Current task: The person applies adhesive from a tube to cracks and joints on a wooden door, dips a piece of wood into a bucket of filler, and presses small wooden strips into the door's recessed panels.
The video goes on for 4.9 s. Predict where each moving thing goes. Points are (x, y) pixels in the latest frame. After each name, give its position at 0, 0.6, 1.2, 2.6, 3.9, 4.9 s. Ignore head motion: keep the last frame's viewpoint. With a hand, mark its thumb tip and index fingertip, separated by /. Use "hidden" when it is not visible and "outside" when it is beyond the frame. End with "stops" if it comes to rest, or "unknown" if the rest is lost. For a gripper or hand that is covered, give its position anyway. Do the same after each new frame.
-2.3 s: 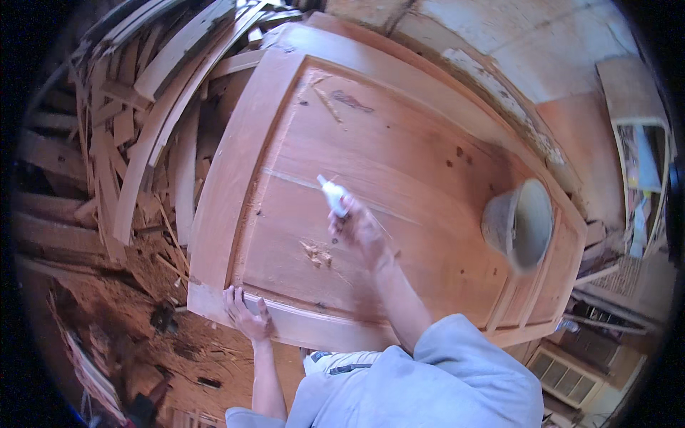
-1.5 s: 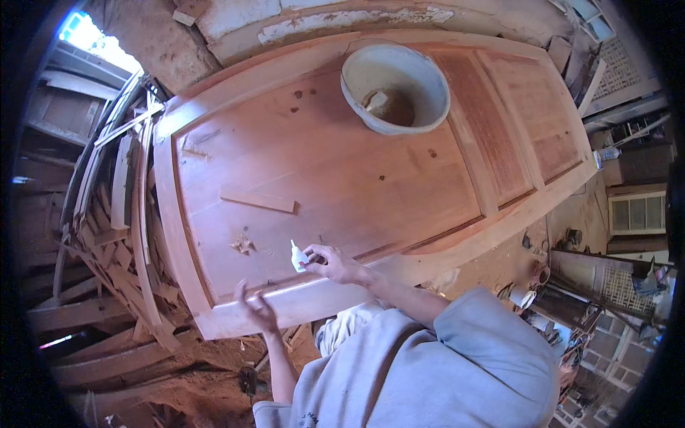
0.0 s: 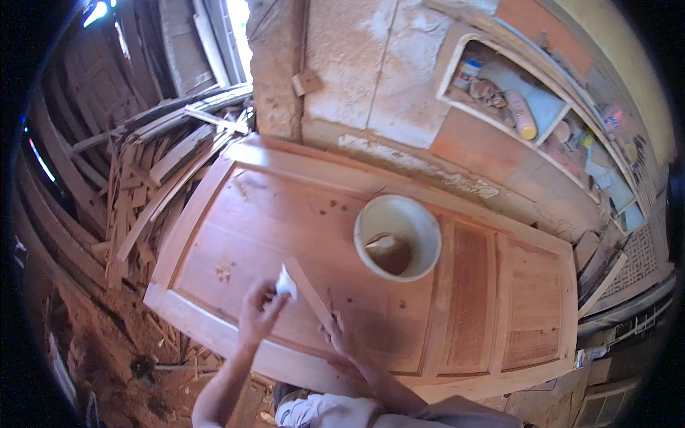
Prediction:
small white glue bottle: (286, 284) (375, 315) (344, 331) (492, 109) hidden (487, 104)
flat wooden strip: (309, 292) (434, 317) (499, 193) hidden hidden hidden
pale plastic bucket of filler: (397, 239) (397, 239) (397, 239) (397, 239) (397, 239) (427, 292)
left hand: (285, 294)/(282, 289) (377, 324)/(374, 314) (352, 339)/(348, 328) (333, 331)/(328, 320) (302, 348)/(290, 336) (306, 349)/(307, 334)
right hand: (327, 320)/(324, 315) (430, 336)/(425, 335) (494, 210)/(490, 207) (486, 109)/(488, 106) (448, 227)/(448, 223) (429, 325)/(425, 320)

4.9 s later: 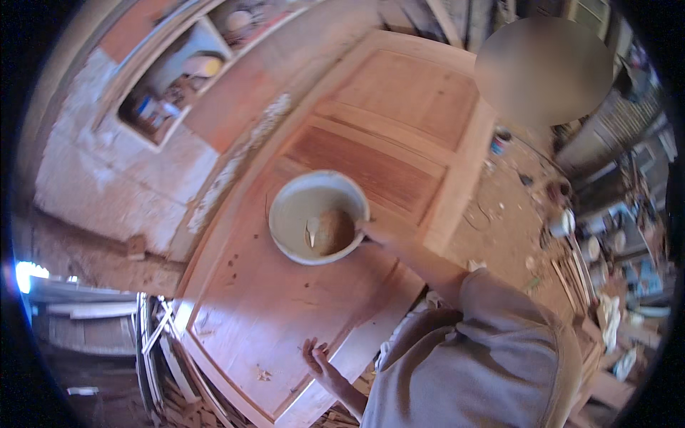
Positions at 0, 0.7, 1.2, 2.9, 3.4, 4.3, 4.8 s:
pale plastic bucket of filler: (319, 217) (558, 290) (560, 327) (564, 288) stops
left hand: (316, 350)/(309, 341) (374, 296)/(361, 284) (455, 317)/(456, 309) (541, 353)/(537, 349) (536, 320)/(529, 316) (487, 313)/(480, 308) (470, 281)/(468, 272)
right hand: (356, 223)/(353, 223) (551, 302)/(549, 301) (550, 336)/(544, 339) (538, 303)/(539, 301) (569, 247)/(569, 248) (533, 211)/(532, 213) (563, 269)/(560, 276)

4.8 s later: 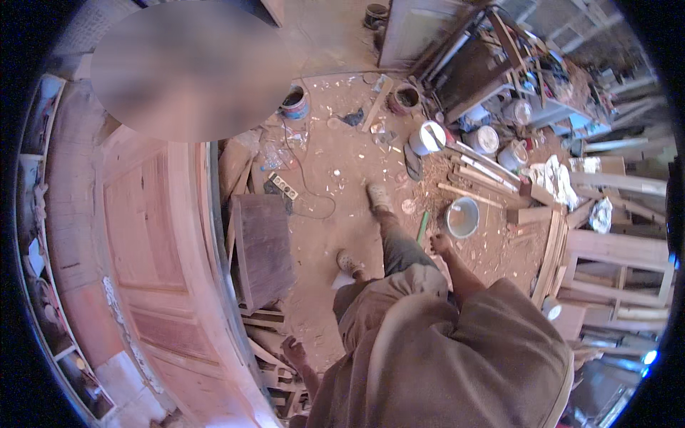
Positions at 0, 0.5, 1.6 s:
left hand: (297, 342)/(291, 336) (388, 322)/(381, 319) (426, 298)/(415, 298)
right hand: (427, 235)/(427, 242) (425, 166)/(425, 168) (423, 146)/(421, 149)

